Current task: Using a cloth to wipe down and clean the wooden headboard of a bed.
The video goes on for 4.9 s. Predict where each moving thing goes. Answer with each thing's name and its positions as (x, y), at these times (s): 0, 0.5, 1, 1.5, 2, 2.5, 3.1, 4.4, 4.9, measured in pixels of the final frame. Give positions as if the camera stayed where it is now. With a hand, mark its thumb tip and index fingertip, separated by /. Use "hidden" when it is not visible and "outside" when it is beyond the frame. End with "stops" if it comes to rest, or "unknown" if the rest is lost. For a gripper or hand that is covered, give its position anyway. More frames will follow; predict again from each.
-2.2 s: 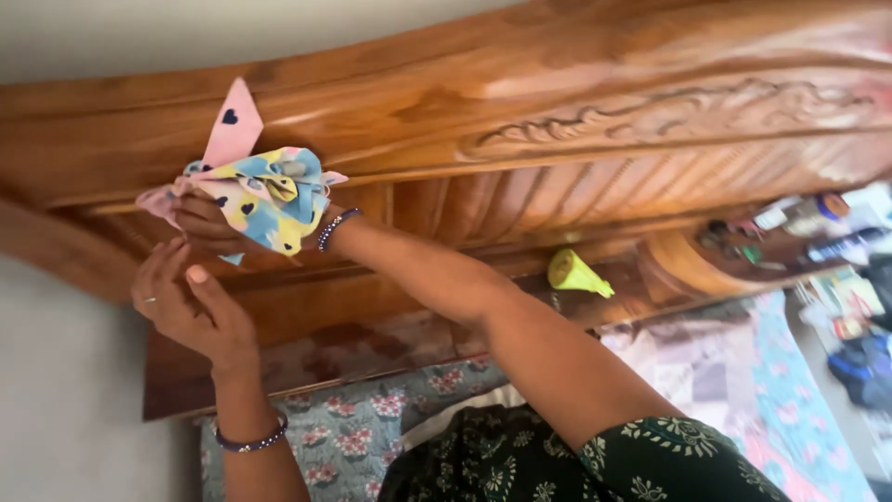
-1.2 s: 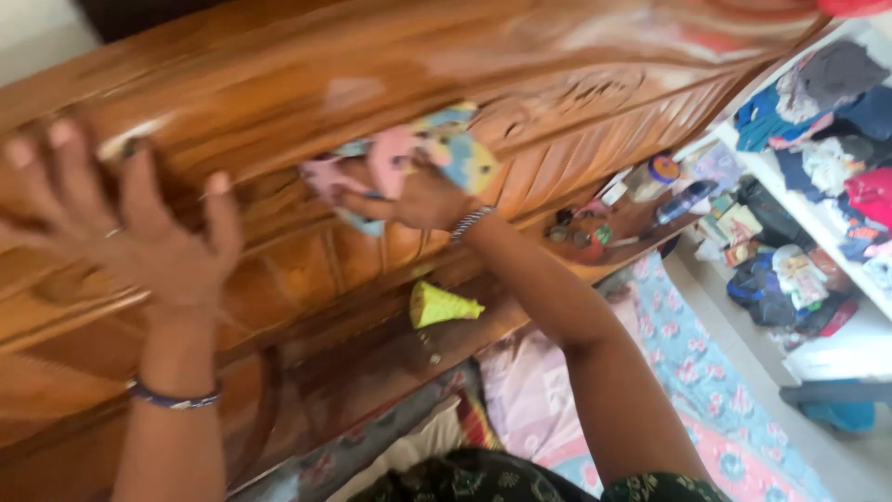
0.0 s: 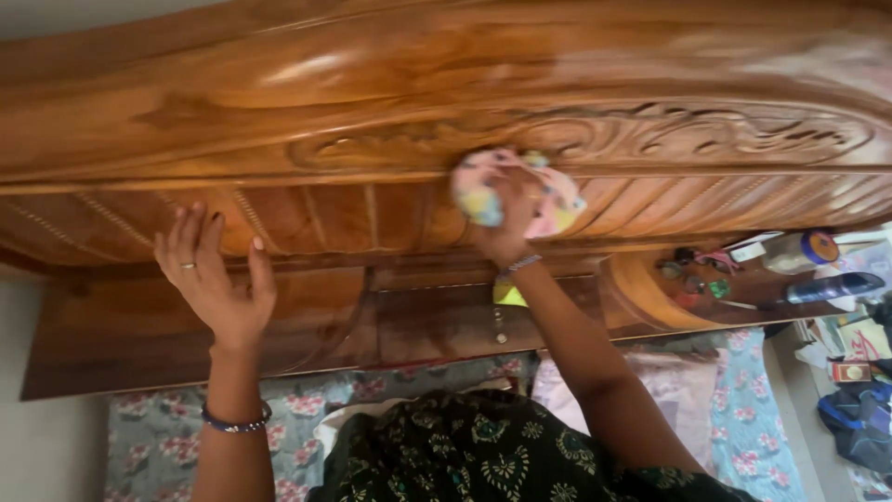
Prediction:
pink, blue and yellow patterned cloth: (519, 188) (264, 192) (474, 183) (711, 182) (803, 190) (639, 158) (321, 207) (787, 167) (821, 187)
left hand: (254, 239)/(220, 216) (188, 256)/(155, 237) (370, 208)/(366, 191) (483, 179)/(479, 142) (490, 186)/(485, 147) (448, 220)/(434, 183) (275, 275)/(250, 249) (619, 175)/(621, 142) (606, 176)/(617, 140)
right hand: (475, 209)/(494, 176) (197, 242)/(157, 206) (432, 225)/(411, 208) (662, 216)/(657, 194) (803, 189)/(831, 181) (624, 157)/(657, 148) (247, 248)/(222, 223) (751, 177)/(755, 171) (806, 199)/(833, 179)

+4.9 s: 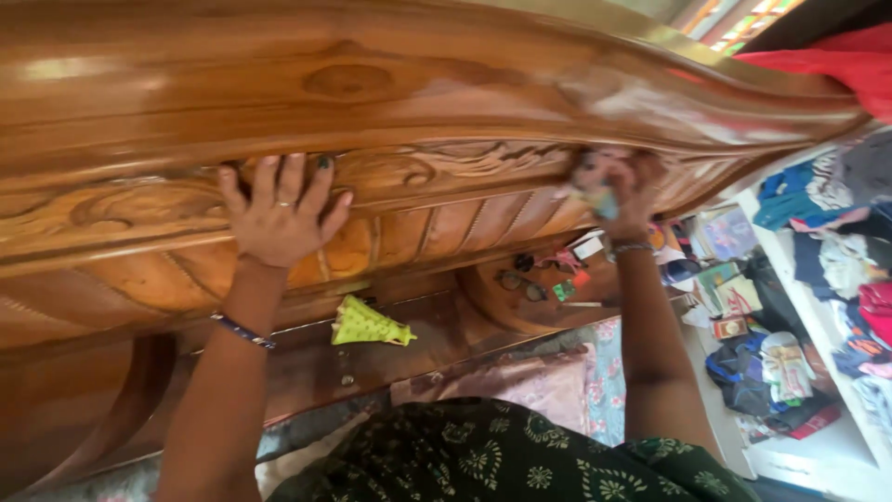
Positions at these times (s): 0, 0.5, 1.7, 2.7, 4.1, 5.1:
pink, blue and yellow patterned cloth: (602, 177) (519, 203) (84, 247) (654, 172) (583, 173) (757, 168)
left hand: (344, 198)/(326, 158) (281, 263)/(265, 227) outside (441, 194)/(435, 155) (505, 208)/(516, 179) (548, 188)/(567, 155)
right hand: (592, 190)/(610, 167) (501, 224)/(532, 188) (30, 327)/outside (611, 189)/(606, 177) (538, 202)/(540, 186) (752, 169)/(785, 150)

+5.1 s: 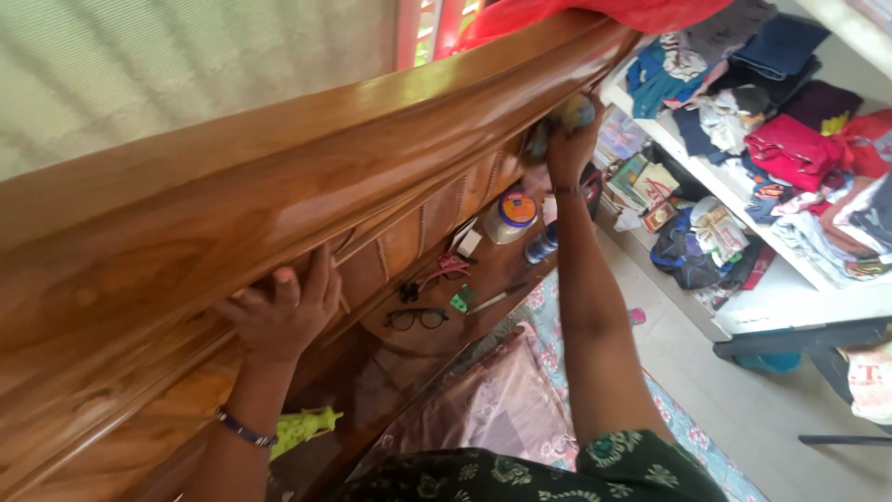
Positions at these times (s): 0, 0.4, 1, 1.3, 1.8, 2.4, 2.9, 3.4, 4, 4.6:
pink, blue and yellow patterned cloth: (567, 119) (524, 202) outside outside (198, 182) (535, 35) (152, 364) (494, 134) (646, 5) (687, 4)
left hand: (334, 269)/(323, 236) (342, 282)/(326, 250) outside outside outside outside outside (445, 206)/(414, 131) (505, 138)/(472, 63) (490, 136)/(461, 64)
right hand: (564, 121)/(583, 90) (518, 217)/(545, 165) unknown

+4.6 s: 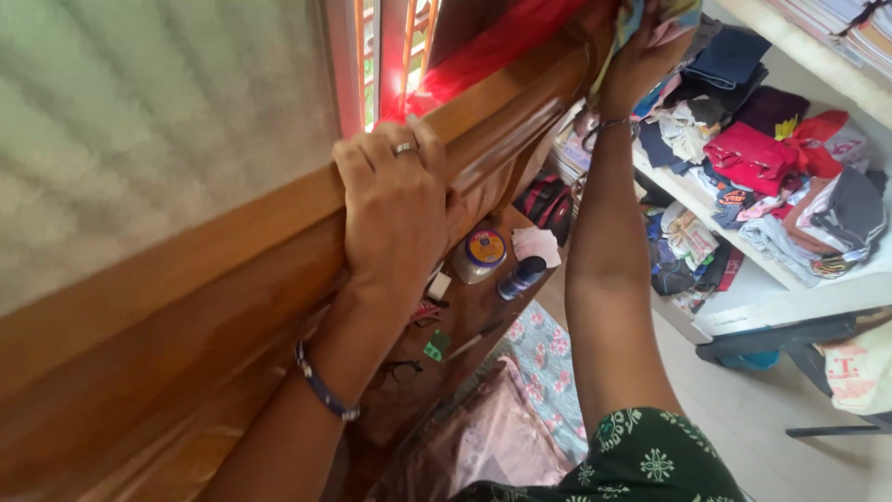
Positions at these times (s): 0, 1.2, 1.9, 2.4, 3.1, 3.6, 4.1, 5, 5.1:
pink, blue and yellow patterned cloth: (644, 25) outside outside (382, 271) (507, 179) (463, 234) (425, 240) (412, 258) (403, 268)
left hand: (445, 189)/(403, 115) outside outside (275, 378)/(249, 347) (265, 370)/(257, 341) (258, 381)/(253, 348) (266, 384)/(260, 346) (266, 383)/(268, 347) (262, 384)/(267, 346)
right hand: (654, 7)/(678, 2) outside outside (380, 283)/(367, 286) (497, 190)/(499, 184) (463, 231)/(471, 223) (421, 242)/(427, 227) (403, 260)/(415, 245) (391, 279)/(404, 260)

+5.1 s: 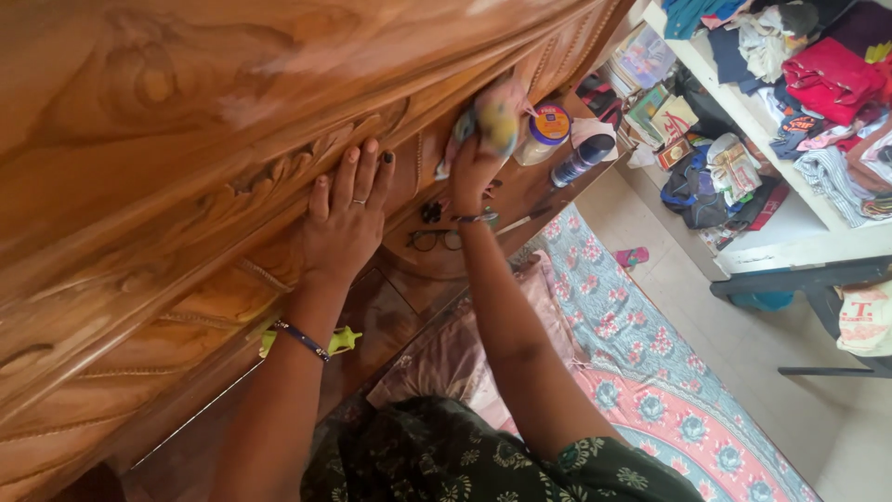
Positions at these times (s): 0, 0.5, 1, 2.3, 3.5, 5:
pink, blue and yellow patterned cloth: (491, 119) (450, 182) (447, 180) (365, 186) (342, 255) (199, 345)
left hand: (372, 192)/(385, 150) (376, 197)/(387, 151) (342, 252)/(322, 213) (288, 312)/(249, 267) (304, 353)/(262, 321) (249, 422)/(182, 408)
right hand: (478, 130)/(493, 111) (455, 179)/(471, 173) (435, 192)/(469, 171) (360, 192)/(375, 161) (339, 273)/(321, 261) (221, 352)/(190, 350)

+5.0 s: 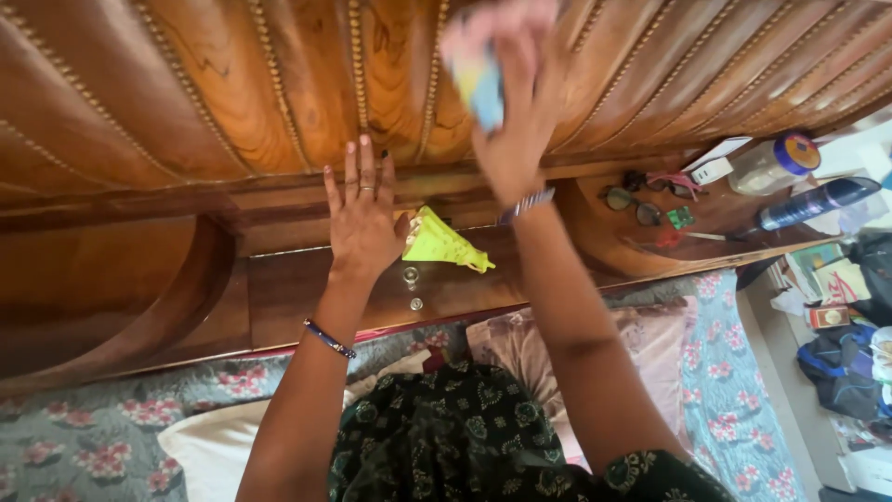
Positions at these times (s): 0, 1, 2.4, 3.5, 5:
pink, blue and yellow patterned cloth: (495, 56) (421, 56) (351, 143) (309, 154) (180, 59)
left hand: (411, 220)/(384, 158) (373, 232)/(343, 171) (322, 241)/(283, 185) (306, 250)/(264, 204) (203, 226)/(115, 162)
right hand: (481, 96)/(506, 37) (429, 95)/(416, 19) (331, 163)/(304, 131) (280, 176)/(249, 151) (196, 103)/(104, 19)

